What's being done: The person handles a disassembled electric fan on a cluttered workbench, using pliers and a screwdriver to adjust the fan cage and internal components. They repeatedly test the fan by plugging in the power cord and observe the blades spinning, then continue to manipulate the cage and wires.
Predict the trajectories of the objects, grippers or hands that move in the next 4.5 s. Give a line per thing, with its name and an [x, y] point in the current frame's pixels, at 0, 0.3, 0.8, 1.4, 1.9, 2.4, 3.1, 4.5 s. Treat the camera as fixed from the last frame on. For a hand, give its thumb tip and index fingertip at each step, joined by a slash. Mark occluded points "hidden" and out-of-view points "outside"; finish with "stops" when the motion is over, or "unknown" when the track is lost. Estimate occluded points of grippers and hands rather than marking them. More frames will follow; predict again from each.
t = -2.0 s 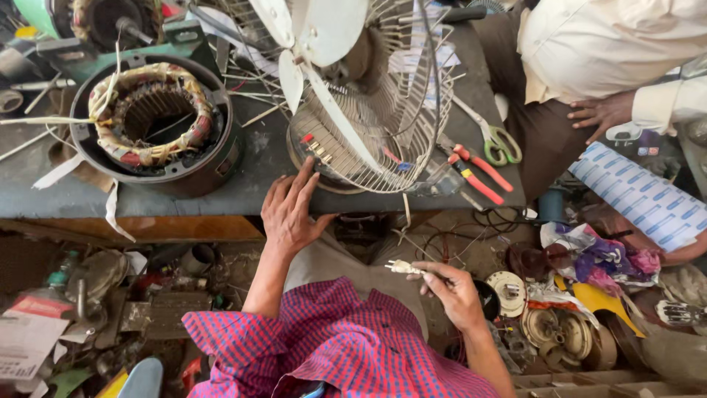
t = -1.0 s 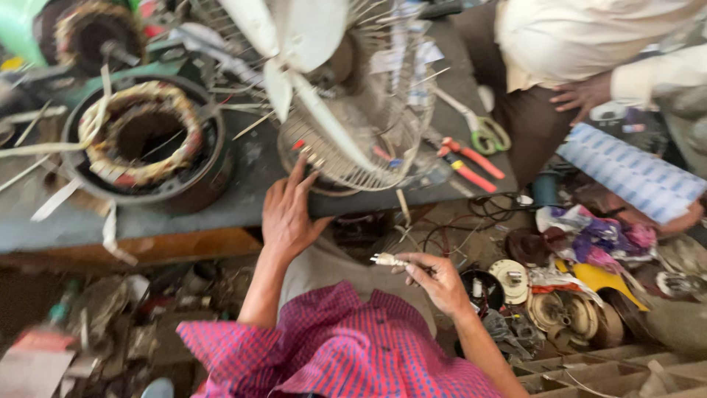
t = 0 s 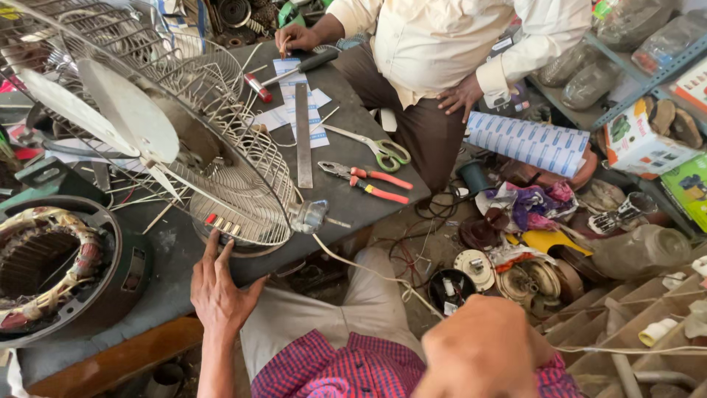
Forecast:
white power plug with cord: [426, 220] [402, 230] [470, 195] [446, 213] [419, 187] [367, 135] [314, 107] hidden
left hand: [262, 275]/[228, 242] [264, 273]/[229, 243] [277, 272]/[253, 257] [383, 218]/[387, 171] [372, 196]/[379, 162] [374, 201]/[377, 169] [340, 247]/[343, 236] [384, 181]/[392, 149]
right hand: outside/[411, 381] [401, 282]/[396, 239] [449, 226]/[466, 189] [450, 221]/[450, 205] [424, 191]/[421, 182] [368, 137]/[367, 130] [318, 107]/[316, 105] [371, 163]/[375, 148]

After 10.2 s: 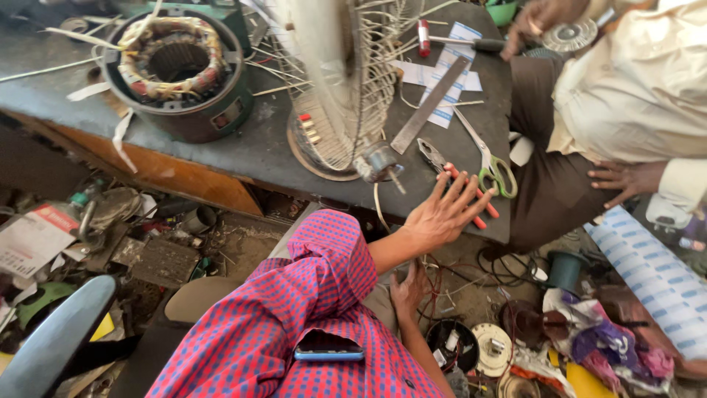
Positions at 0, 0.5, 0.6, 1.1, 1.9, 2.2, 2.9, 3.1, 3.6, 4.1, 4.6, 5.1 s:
white power plug with cord: hidden hidden hidden hidden hidden hidden hidden [456, 292] [370, 296] [371, 298] [367, 296] [364, 301]
white fan blades: [318, 50] [318, 50] [318, 50] [318, 50] [318, 50] [318, 50] [318, 50] [318, 50] [318, 50] [318, 50] [318, 50] [298, 71]
left hand: [461, 217]/[490, 191] [457, 218]/[494, 189] [458, 218]/[496, 189] [465, 217]/[499, 185] [473, 216]/[499, 182] [475, 218]/[501, 186] [472, 262]/[502, 232] [416, 293]/[442, 261] [309, 221]/[302, 187] [276, 174]/[263, 115] [284, 160]/[274, 103] [330, 160]/[274, 82]
right hand: [392, 273]/[415, 255] [430, 267]/[439, 259] [468, 265]/[470, 261] [527, 131]/[527, 124] [512, 87]/[513, 83] [522, 107]/[522, 99] [499, 269]/[501, 264] [462, 298]/[464, 290] [378, 305]/[378, 292] [375, 304]/[374, 294] [373, 306]/[372, 295] [369, 308]/[368, 297]

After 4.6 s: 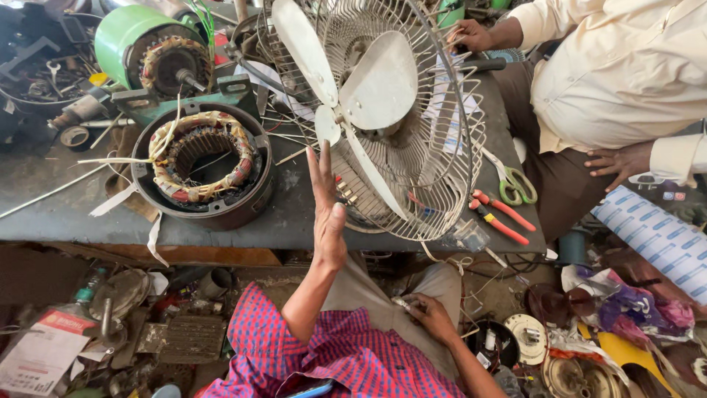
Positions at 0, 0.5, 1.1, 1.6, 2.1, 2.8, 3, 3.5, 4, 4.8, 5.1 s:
white power plug with cord: [401, 302] [400, 307] [403, 305] [403, 305] [403, 305] [401, 305] [401, 309] [403, 310] [399, 312] [376, 305] [376, 305]
white fan blades: [340, 117] [337, 119] [334, 122] [327, 126] [330, 127] [335, 126] [332, 129] [334, 127] [327, 134] [301, 106] [301, 106]
left hand: [342, 206]/[307, 150] [377, 193]/[303, 130] [353, 179]/[293, 111] [342, 176]/[290, 114] [321, 148]/[266, 94] [345, 160]/[279, 105] [338, 159]/[282, 105] [361, 174]/[298, 124] [345, 171]/[287, 124] [280, 241]/[273, 214] [281, 228]/[278, 205]
right hand: [409, 310]/[405, 300] [407, 313]/[402, 302] [410, 314]/[404, 303] [410, 314]/[405, 303] [410, 314]/[405, 303] [408, 317]/[403, 306] [407, 318]/[403, 307] [407, 320]/[402, 309] [408, 325]/[405, 308] [435, 333]/[436, 310] [451, 381]/[460, 353]

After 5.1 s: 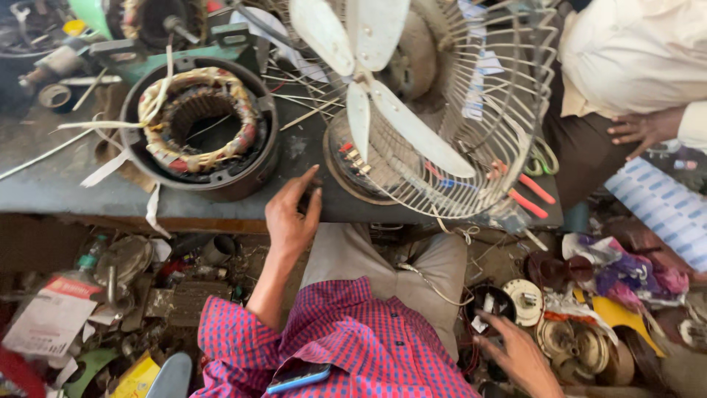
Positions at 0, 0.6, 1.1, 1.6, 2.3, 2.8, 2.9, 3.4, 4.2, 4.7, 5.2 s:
white fan blades: [362, 77] [362, 77] [362, 77] [362, 77] [362, 77] [412, 31] [409, 33] [394, 23] [351, 36] [356, 28] [349, 42]
left hand: [316, 190]/[315, 165] [306, 181]/[300, 165] [307, 175]/[295, 166] [322, 152]/[323, 147] [394, 83]/[358, 68] [424, 38]/[376, 30] [419, 34]/[373, 31] [409, 36]/[372, 33] [371, 66]/[334, 71] [369, 58]/[335, 68] [361, 70]/[342, 73]
right hand: [476, 341]/[485, 315] [474, 370]/[481, 352] [505, 344]/[508, 335] [586, 220]/[587, 212] outside [614, 74]/[550, 46] [602, 86]/[554, 41] [555, 80]/[531, 58] [390, 1]/outside outside unknown

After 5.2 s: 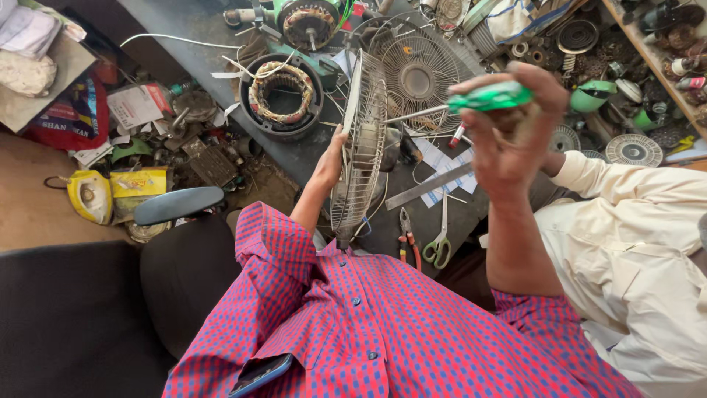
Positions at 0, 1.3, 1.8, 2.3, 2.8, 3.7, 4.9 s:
white fan blades: [350, 119] [350, 122] [351, 121] [351, 116] [350, 117] [354, 125] [370, 128]
green-handled screwdriver: [470, 103] [390, 120] [394, 115] [392, 115] [379, 123] [432, 183] [419, 195]
left hand: [341, 135]/[344, 126] [341, 134]/[341, 124] [342, 135]/[343, 124] [342, 133]/[352, 120] [341, 133]/[348, 119] [344, 142]/[344, 119] [355, 138]/[356, 118]
right hand: [465, 111]/[519, 70] [376, 127]/[387, 103] [377, 122]/[392, 99] [376, 127]/[386, 100] [380, 132]/[370, 103] [432, 194]/[449, 181] [418, 204]/[423, 191]

